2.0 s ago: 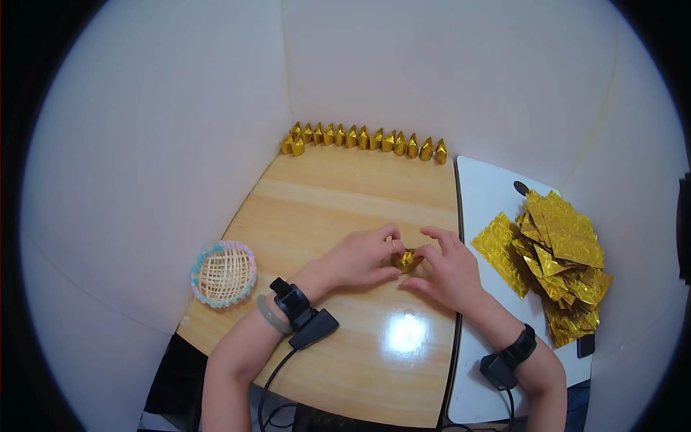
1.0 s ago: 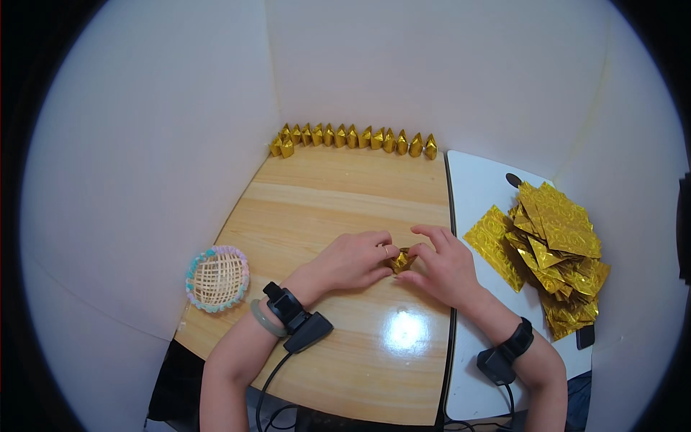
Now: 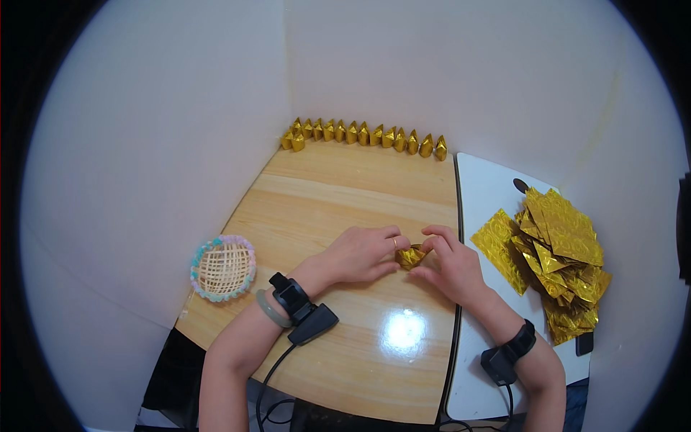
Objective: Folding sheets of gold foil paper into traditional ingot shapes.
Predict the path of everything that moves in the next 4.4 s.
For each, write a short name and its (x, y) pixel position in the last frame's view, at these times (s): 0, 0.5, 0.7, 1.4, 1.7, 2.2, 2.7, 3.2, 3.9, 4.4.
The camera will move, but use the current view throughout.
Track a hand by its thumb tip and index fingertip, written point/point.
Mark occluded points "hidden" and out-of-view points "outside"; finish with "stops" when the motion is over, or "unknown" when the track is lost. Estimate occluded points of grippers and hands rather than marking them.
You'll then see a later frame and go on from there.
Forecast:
folded gold foil ingot: (409, 257) (411, 258) (413, 256) (314, 148) (309, 149) (307, 148) (307, 147) (306, 147) (311, 143) (311, 143)
left hand: (397, 266)/(401, 252) (398, 264)/(401, 255) (398, 263)/(402, 255) (308, 151)/(306, 150) (299, 149)/(299, 150) (298, 148)/(298, 150) (296, 148)/(297, 148) (294, 146)/(295, 148) (322, 117)/(318, 115) (548, 258)/(553, 238)
right hand: (416, 272)/(428, 253) (417, 271)/(427, 254) (417, 270)/(426, 251) (410, 269)/(420, 241) (406, 273)/(413, 251) (406, 274)/(414, 255) (406, 273)/(413, 255) (406, 273)/(413, 255) (403, 272)/(412, 254) (405, 263)/(404, 251)

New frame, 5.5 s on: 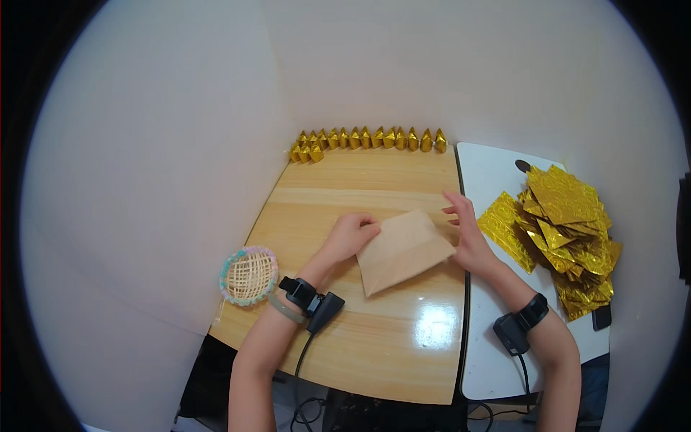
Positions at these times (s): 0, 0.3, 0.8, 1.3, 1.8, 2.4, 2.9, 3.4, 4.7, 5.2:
gold foil paper sheet: (403, 251) (399, 243) (408, 232) (413, 235) (412, 234) (421, 229) (411, 235) (412, 272) (426, 278) (422, 260)
left hand: (378, 227)/(377, 227) (384, 220)/(391, 223) (385, 239)/(382, 212) (398, 253)/(400, 237) (394, 245)/(393, 240) (386, 227)/(388, 227) (381, 240)/(373, 214) (390, 250)/(394, 224) (396, 266)/(399, 261) (392, 264)/(408, 264)
right hand: (442, 233)/(440, 204) (440, 259)/(431, 252) (446, 236)/(447, 205) (434, 255)/(433, 235) (431, 254)/(431, 234) (450, 215)/(447, 219) (441, 234)/(447, 216) (430, 262)/(422, 252) (425, 264)/(426, 254) (436, 245)/(437, 237)

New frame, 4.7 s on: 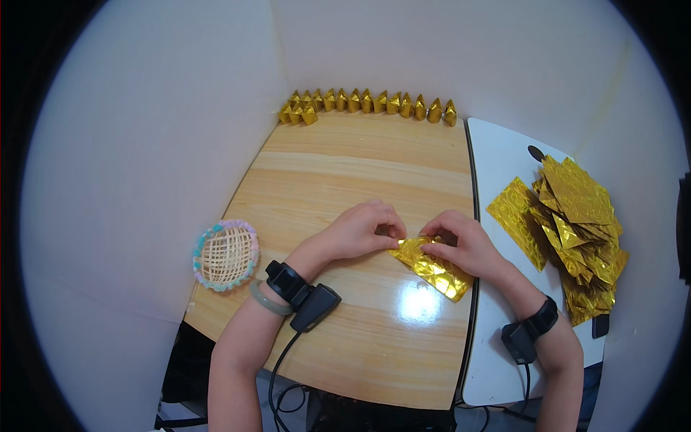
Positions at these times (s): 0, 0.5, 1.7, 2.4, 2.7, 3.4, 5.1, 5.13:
gold foil paper sheet: (431, 266) (427, 245) (413, 241) (411, 238) (412, 245) (414, 253) (419, 247) (420, 247)
left hand: (395, 248)/(398, 243) (390, 245)/(409, 247) (393, 252)/(402, 230) (387, 254)/(391, 239) (391, 259)/(402, 232) (399, 272)/(403, 248) (400, 245)/(412, 239) (401, 246)/(414, 239)
right hand: (429, 248)/(429, 237) (442, 228)/(442, 219) (430, 232)/(439, 214) (457, 242)/(446, 238) (448, 251)/(444, 236) (430, 267)/(435, 247) (435, 242)/(436, 232) (436, 242)/(438, 231)

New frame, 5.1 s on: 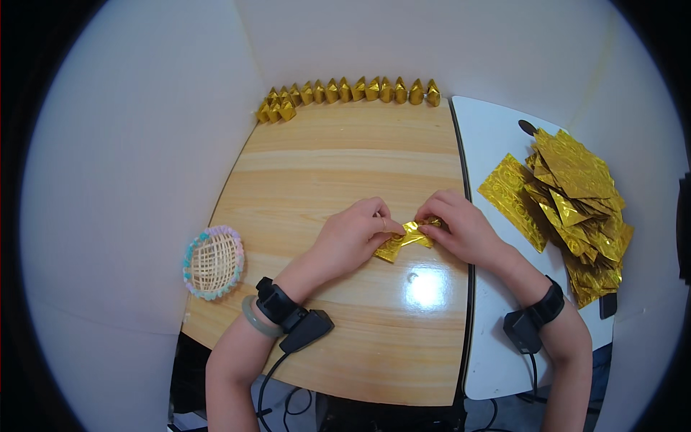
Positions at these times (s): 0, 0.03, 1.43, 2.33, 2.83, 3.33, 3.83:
gold foil paper sheet: (409, 237) (410, 237) (407, 241) (400, 238) (402, 238) (404, 239) (403, 208)
left hand: (390, 236)/(401, 228) (390, 237)/(403, 228) (395, 246)/(404, 231) (383, 240)/(393, 224) (382, 243)/(397, 226) (395, 240)/(396, 233) (398, 219)/(397, 202)
right hand: (427, 230)/(426, 220) (427, 230)/(428, 218) (431, 235)/(426, 218) (420, 246)/(424, 235) (418, 240)/(421, 226) (419, 235)/(424, 218) (413, 227)/(416, 199)

